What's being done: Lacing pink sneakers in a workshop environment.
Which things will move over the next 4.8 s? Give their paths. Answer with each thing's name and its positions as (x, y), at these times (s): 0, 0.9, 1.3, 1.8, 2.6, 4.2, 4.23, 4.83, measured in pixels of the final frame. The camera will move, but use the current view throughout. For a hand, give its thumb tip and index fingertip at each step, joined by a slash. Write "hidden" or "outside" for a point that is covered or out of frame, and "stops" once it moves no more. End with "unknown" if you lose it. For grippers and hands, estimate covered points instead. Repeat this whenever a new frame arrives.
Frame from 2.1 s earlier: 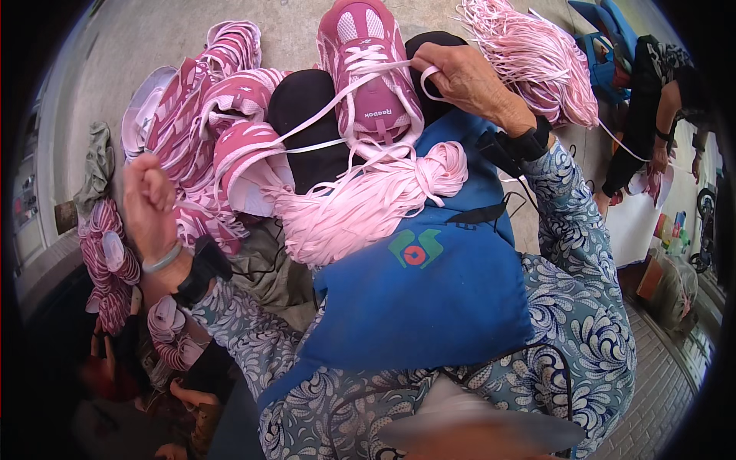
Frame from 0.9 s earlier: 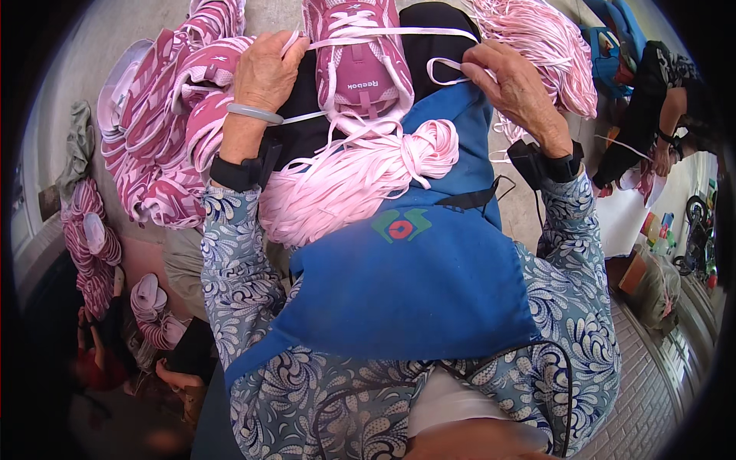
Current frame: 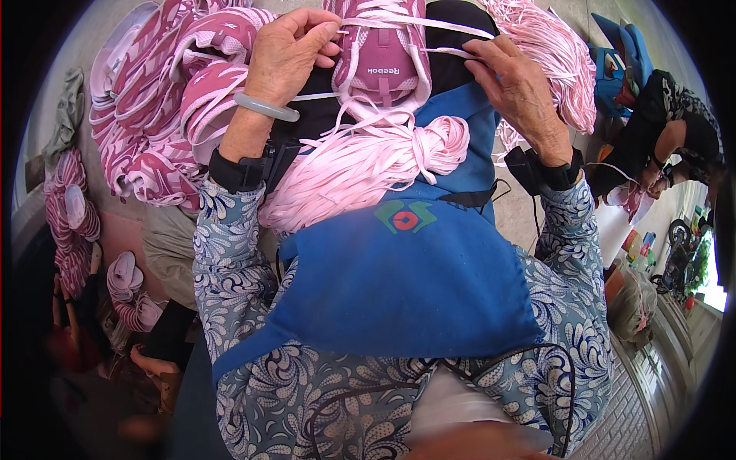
pink Reebok sneaker upper: (382, 41) (382, 41) (384, 42) (384, 38) (376, 14) (381, 28) (381, 28) (375, 38)
left hand: (335, 24)/(338, 21) (343, 24)/(331, 27) (361, 49)/(346, 23) (343, 32)/(330, 14) (366, 42)/(371, 29) (389, 72)/(384, 63) (384, 66)/(379, 56) (369, 48)/(367, 37)
right hand: (475, 63)/(470, 49) (432, 39)/(429, 31) (421, 36)/(426, 36) (431, 43)/(430, 24) (396, 46)/(396, 33) (470, 44)/(461, 55) (479, 51)/(469, 66) (478, 51)/(472, 43)

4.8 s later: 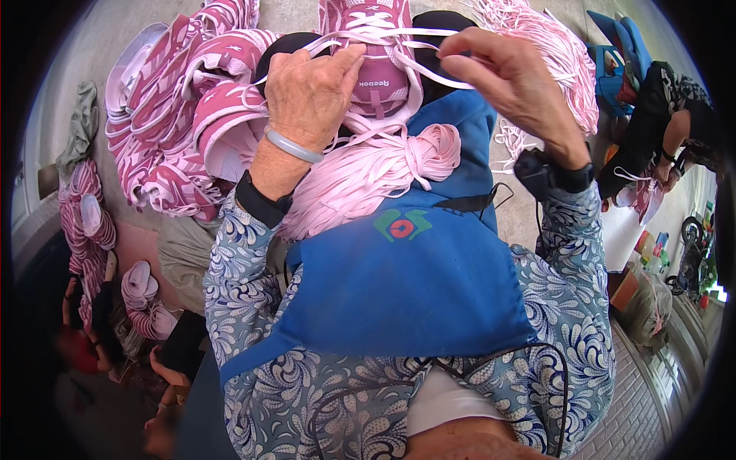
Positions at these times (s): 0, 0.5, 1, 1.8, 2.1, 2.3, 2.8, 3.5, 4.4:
left hand: (365, 61)/(363, 50) (355, 63)/(355, 53) (356, 59)/(356, 50) (353, 57)/(339, 62) (348, 59)/(337, 61) (347, 57)/(337, 57) (339, 59)/(333, 58) (347, 59)/(340, 55) (356, 60)/(360, 54)
right hand: (464, 56)/(460, 49) (397, 68)/(396, 47) (393, 64)/(393, 45) (389, 64)/(387, 46) (388, 67)/(387, 48) (385, 69)/(384, 48) (384, 71)/(381, 51) (383, 70)/(382, 49) (386, 66)/(386, 46)

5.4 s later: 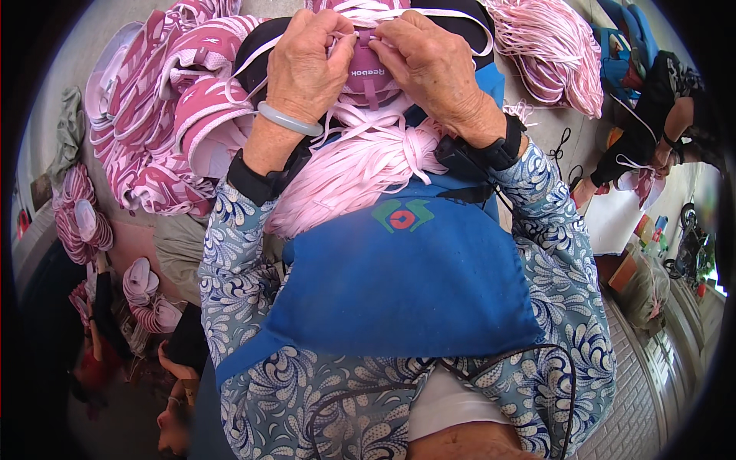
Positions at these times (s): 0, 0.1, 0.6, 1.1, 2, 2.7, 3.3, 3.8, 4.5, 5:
pink Reebok sneaker upper: (366, 44) (362, 46) (348, 37) (348, 37) (354, 26) (352, 24) (354, 14) (359, 18) stops
light pink shoelace: (368, 16) (366, 15) (367, 26) (381, 45) (349, 16) (359, 19) (362, 16) (366, 11) (358, 16) (360, 17)
left hand: (355, 36)/(351, 27) (357, 36)/(354, 23) (419, 75)/(418, 64) (592, 307)/(591, 291) (332, 63)/(315, 62) (343, 45)/(337, 33) (350, 29)/(341, 25) (351, 27)/(341, 25) (347, 30)/(354, 23) (348, 31)/(355, 30)
right hand: (378, 47)/(379, 30) (379, 46)/(381, 33) (451, 34)/(445, 39) (517, 133)/(496, 148) (362, 50)/(368, 36) (384, 55)/(384, 46) (377, 60)/(363, 48) (392, 8)/outside (380, 35)/(379, 34) (387, 21)/(376, 4)

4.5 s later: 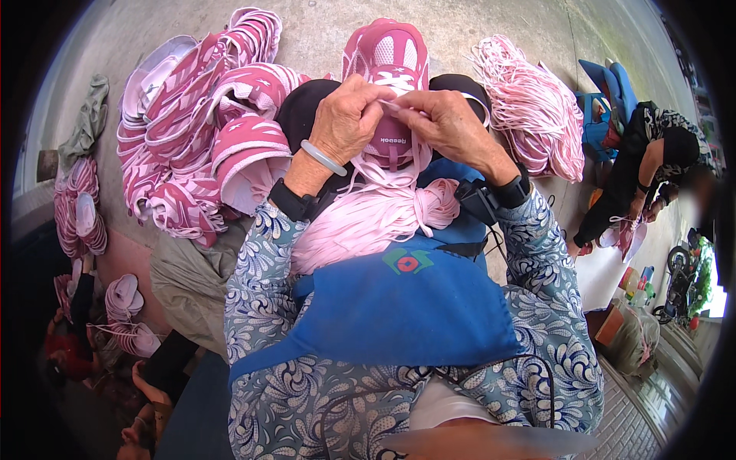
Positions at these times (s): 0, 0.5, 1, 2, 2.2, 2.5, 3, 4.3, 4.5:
pink Reebok sneaker upper: (389, 92) (391, 96) (391, 102) (391, 102) (391, 102) (391, 102) (391, 102) (389, 112) (395, 112)
left hand: (380, 100)/(386, 96) (382, 101)/(386, 101) (380, 107)/(374, 98) (382, 106)/(381, 93) (387, 108)/(386, 97) (384, 92)/(377, 86) (380, 92)/(385, 102) (363, 93)/(366, 101) (372, 101)/(371, 104)
right hand: (407, 109)/(405, 108) (413, 98)/(408, 83) (407, 118)/(403, 111) (402, 81)/(400, 72) (418, 84)/(420, 76) (417, 91)/(417, 80) (422, 85)/(421, 73) (401, 114)/(406, 104) (442, 112)/(443, 102)

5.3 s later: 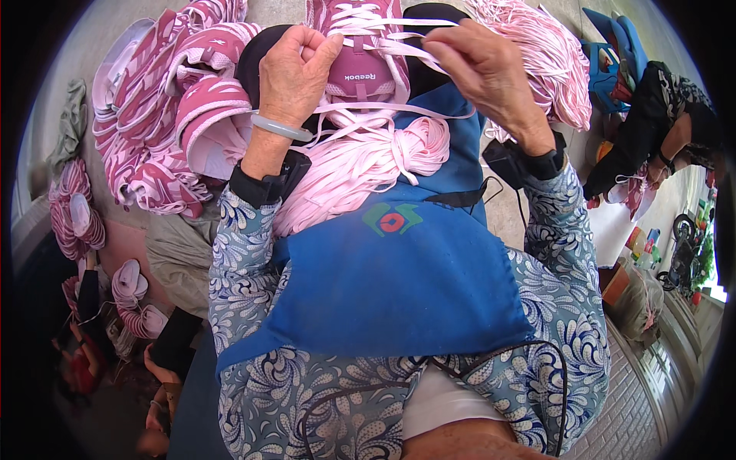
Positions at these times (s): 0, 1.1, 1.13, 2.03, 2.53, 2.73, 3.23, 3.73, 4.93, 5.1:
pink Reebok sneaker upper: (360, 48) (360, 48) (360, 48) (360, 48) (356, 30) stops
light pink shoelace: (379, 37) (373, 31) (376, 29) (387, 30) (364, 26) (363, 27) (363, 28) (364, 29) (352, 34) (348, 33)
left hand: (342, 40)/(326, 47) (362, 123)/(366, 129) (360, 120)/(367, 127) (343, 98)/(362, 98) (352, 82)/(362, 98) (350, 80)/(370, 91) (352, 75)/(369, 84) (350, 76)/(377, 81) (331, 72)/(349, 99) (277, 59)/(313, 85)

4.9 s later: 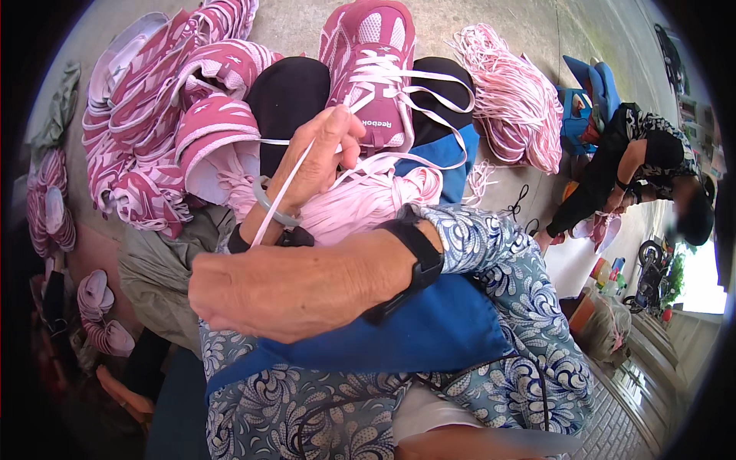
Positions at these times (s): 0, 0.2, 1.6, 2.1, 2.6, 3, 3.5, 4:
pink Reebok sneaker upper: (371, 80) (371, 80) (369, 93) (371, 94) (373, 101) (373, 101) (372, 102) (376, 93)
light pink shoelace: (375, 83) (374, 83) (363, 92) (365, 93) (375, 89) (373, 92) (361, 78) (373, 83)
left hand: (343, 114)/(353, 140) (300, 93)/(328, 124) (73, 242)/(77, 240) (67, 256)/(72, 259) (69, 239)/(71, 222) (248, 104)/(251, 90) (361, 86)/(351, 75) (366, 98)/(360, 83)
right hand: (232, 301)/(231, 284) (250, 306)/(246, 290) (398, 79)/(401, 96) (395, 99)/(409, 107) (460, 114)/(462, 111) (430, 93)/(428, 82) (391, 92)/(398, 91) (395, 95)/(397, 101)

